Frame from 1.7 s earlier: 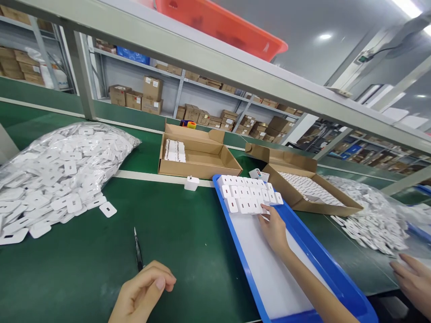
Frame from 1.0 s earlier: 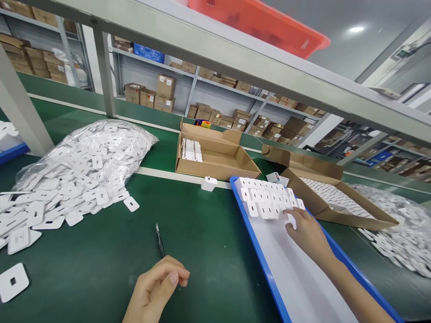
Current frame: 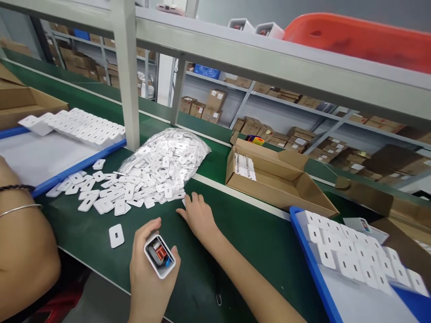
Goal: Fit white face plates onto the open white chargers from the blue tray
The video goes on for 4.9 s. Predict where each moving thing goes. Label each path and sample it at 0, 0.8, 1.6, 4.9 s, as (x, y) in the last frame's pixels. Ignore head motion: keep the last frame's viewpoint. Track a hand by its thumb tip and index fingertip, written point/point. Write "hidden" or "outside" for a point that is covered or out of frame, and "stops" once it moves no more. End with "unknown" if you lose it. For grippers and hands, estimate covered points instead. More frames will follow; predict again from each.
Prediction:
white charger: (160, 256) (228, 304) outside outside
white face plate: (186, 203) (248, 309) outside outside
left hand: (172, 245)/(161, 226) (219, 295)/(226, 288) (242, 307)/(257, 314) outside
right hand: (181, 210)/(182, 204) (240, 306)/(230, 286) outside outside

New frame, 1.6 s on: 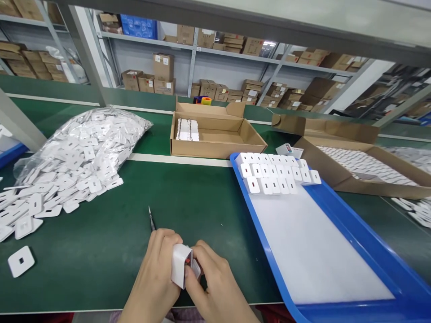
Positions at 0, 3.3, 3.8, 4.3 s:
white charger: (182, 266) (195, 309) (194, 312) (192, 314)
white face plate: (196, 268) (198, 275) (196, 292) (193, 309)
left hand: (173, 253)/(183, 252) (184, 293)/(194, 278) unknown
right hand: (191, 262)/(191, 276) outside/(196, 281) unknown

